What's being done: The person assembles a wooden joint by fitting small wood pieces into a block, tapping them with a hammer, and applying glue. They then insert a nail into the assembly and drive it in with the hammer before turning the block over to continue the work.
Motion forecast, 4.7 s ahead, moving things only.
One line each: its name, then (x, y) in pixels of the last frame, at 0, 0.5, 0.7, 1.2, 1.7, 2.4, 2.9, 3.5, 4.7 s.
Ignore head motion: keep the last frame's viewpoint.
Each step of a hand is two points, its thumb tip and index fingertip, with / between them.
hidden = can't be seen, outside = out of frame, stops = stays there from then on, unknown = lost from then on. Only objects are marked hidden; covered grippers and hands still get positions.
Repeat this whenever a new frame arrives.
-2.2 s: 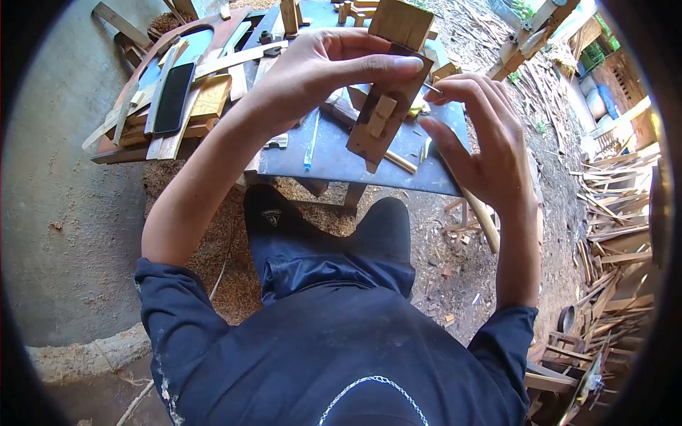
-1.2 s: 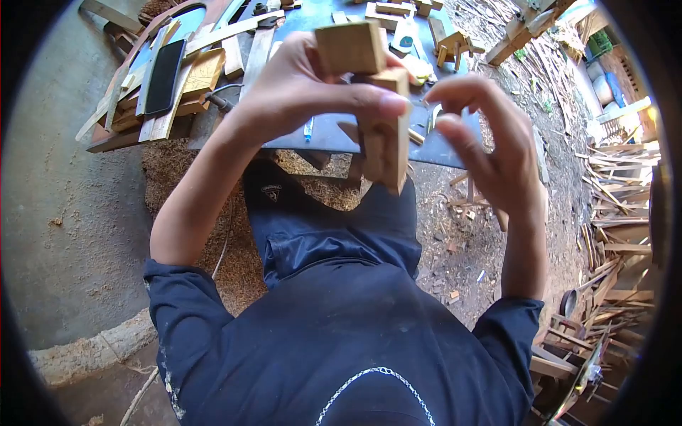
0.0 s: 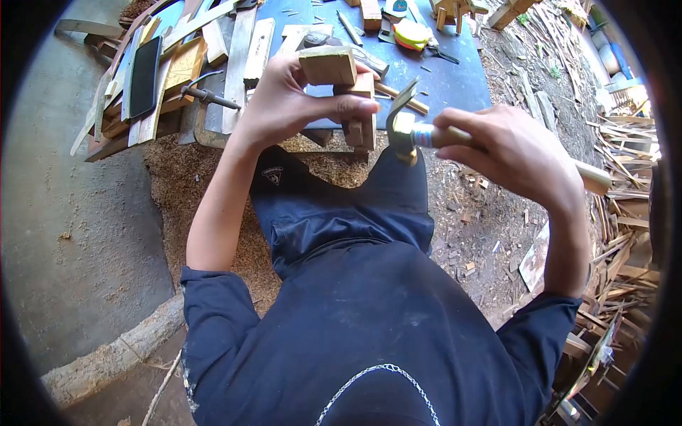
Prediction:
wooden block assembly with pegs: (352, 96) (348, 109) (341, 109) (339, 108) (333, 121) (329, 73) (327, 89) (322, 109) (318, 101)
claw hammer with wooden handle: (480, 142) (471, 163) (463, 152) (452, 151) (444, 156) (447, 144) (444, 143) (453, 146) (438, 104)
left hand: (367, 110)/(365, 78) (361, 133)/(364, 93) (355, 126)/(353, 87) (357, 130)/(356, 89) (343, 131)/(356, 95) (312, 122)/(312, 80) (247, 107)/(285, 107) (331, 134)/(330, 89) (327, 87)/(338, 65)
right hand: (448, 151)/(451, 134) (433, 174)/(435, 158) (435, 164)/(437, 141) (428, 169)/(432, 142) (444, 187)/(428, 141) (445, 159)/(422, 115) (442, 159)/(415, 119) (446, 156)/(411, 126) (396, 144)/(400, 100)

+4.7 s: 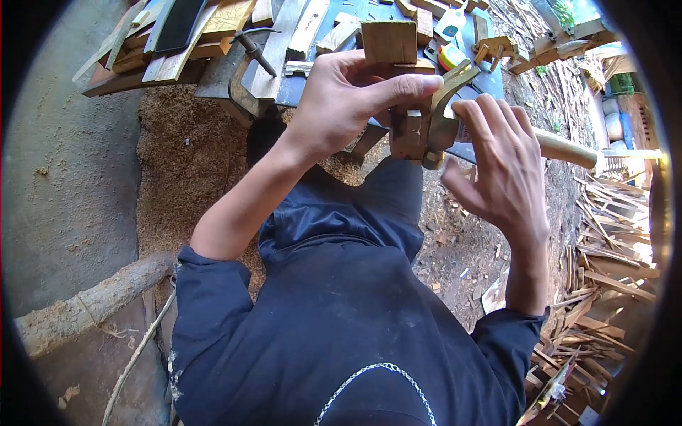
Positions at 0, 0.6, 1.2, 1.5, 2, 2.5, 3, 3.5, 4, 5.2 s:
wooden block assembly with pegs: (405, 94) (409, 99) (408, 116) (414, 143) (422, 138) (404, 142) (412, 149) (428, 188) (429, 206) (411, 212)
claw hammer with wooden handle: (496, 133) (500, 145) (515, 149) (525, 159) (513, 190) (480, 215) (482, 206) (478, 205) (480, 207) (489, 217)
small metal nail: hidden hidden hidden (450, 136) (437, 156) (423, 175) hidden hidden hidden hidden
left hand: (425, 85)/(431, 70) (424, 100)/(429, 84) (416, 140)/(413, 109) (417, 158)/(436, 118) (418, 183)/(453, 169) (390, 181)/(422, 169) (399, 185)/(431, 177) (412, 219)/(445, 214) (417, 244)/(446, 231) (390, 217)/(428, 203)
right hand: (449, 154)/(468, 119) (420, 171)/(457, 129) (430, 146)/(470, 137) (464, 147)/(490, 161) (480, 171)/(493, 188) (480, 252)/(458, 157) (480, 169)/(458, 183) (469, 187)/(473, 223) (469, 207)/(481, 233) (462, 250)/(491, 224)

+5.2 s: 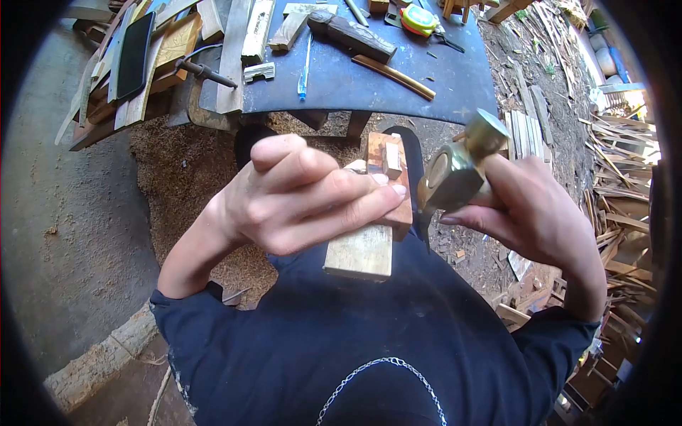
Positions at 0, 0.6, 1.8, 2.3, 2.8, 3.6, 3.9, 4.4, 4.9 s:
wooden block assembly with pegs: (382, 202) (377, 196) (340, 113) (363, 151) (405, 131) (374, 109) (365, 110) (365, 197) (381, 207)
claw hammer with wooden handle: (480, 190) (508, 227) (479, 89) (464, 90) stops
small metal nail: hidden hidden (367, 95) (391, 116) hidden hidden hidden hidden hidden
left hand: (362, 211)/(396, 191) (363, 201)/(391, 169) (345, 109)/(343, 94) (375, 130)/(380, 126) (338, 116)/(345, 112) (395, 146)/(385, 108) (387, 144)/(378, 110) (386, 167)/(379, 129) (387, 190)/(379, 144)
right hand: (451, 233)/(483, 196) (493, 199)/(498, 185) (454, 55)/(467, 52) (389, 146)/(400, 135) (434, 103)/(446, 114) (408, 110)/(413, 141) (403, 115)/(413, 148) (401, 156)/(411, 170) (403, 156)/(412, 178)

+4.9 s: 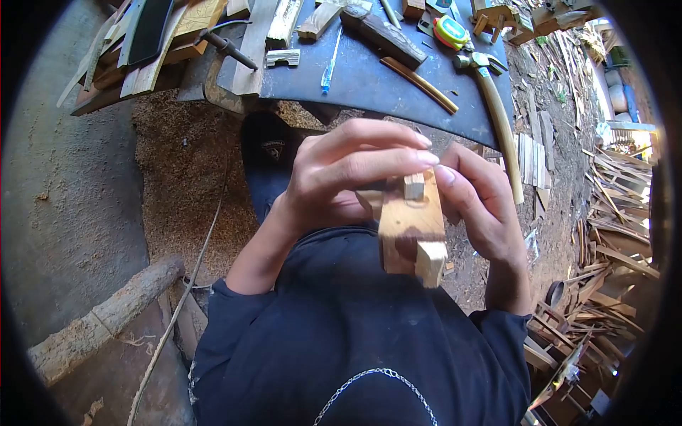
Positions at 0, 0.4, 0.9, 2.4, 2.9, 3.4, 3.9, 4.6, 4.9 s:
wooden block assembly with pegs: (411, 222) (416, 225) (398, 225) (399, 155) (388, 108) (393, 105) (394, 111) (391, 112) (398, 106)
claw hammer with wooden handle: (498, 113) (498, 113) (498, 113) (498, 113) (508, 126) (504, 113) (478, 130) (472, 176) (491, 174)
left hand: (417, 204)/(421, 158) (411, 206)/(423, 170) (418, 208)/(426, 166) (411, 181)/(403, 145) (403, 132)/(390, 114) (404, 129)/(387, 110) (398, 131)/(384, 101) stops
right hand: (437, 172)/(439, 194) (437, 176)/(439, 197) (441, 187)/(440, 209) (440, 170)/(439, 170) (503, 143)/(524, 135) (505, 126)/(517, 119) (484, 178)/(502, 137) (477, 212)/(457, 161) (492, 219)/(472, 159)

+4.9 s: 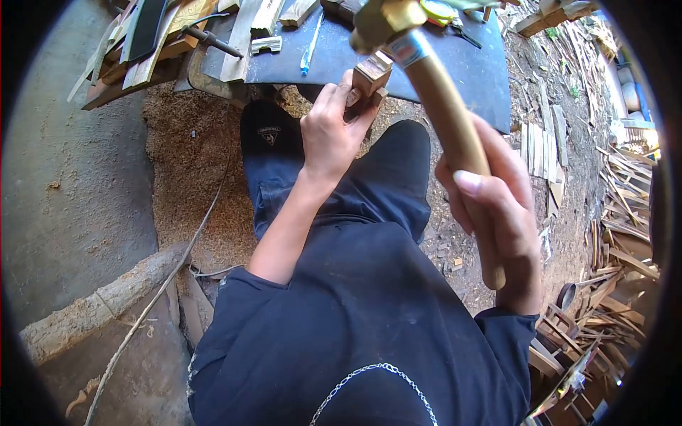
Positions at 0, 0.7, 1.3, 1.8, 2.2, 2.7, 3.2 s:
wooden block assembly with pegs: (371, 79) (370, 79) (370, 81) (364, 92) (367, 85) (358, 102) (344, 90)
claw hammer with wooden handle: (448, 122) (448, 131) (444, 123) (429, 141) (439, 133) (433, 153) (497, 114)
left hand: (377, 105)/(352, 72) (376, 107)/(355, 75) (375, 106)/(357, 77) (376, 107)/(358, 78) (376, 107)/(357, 74) (375, 109)/(362, 86) (365, 105)/(353, 78)
right hand: (454, 176)/(435, 116) (457, 205)/(442, 114) (450, 180)/(438, 111) (438, 184)/(422, 124) (445, 184)/(429, 120) (438, 193)/(423, 128) (485, 119)/(505, 89)

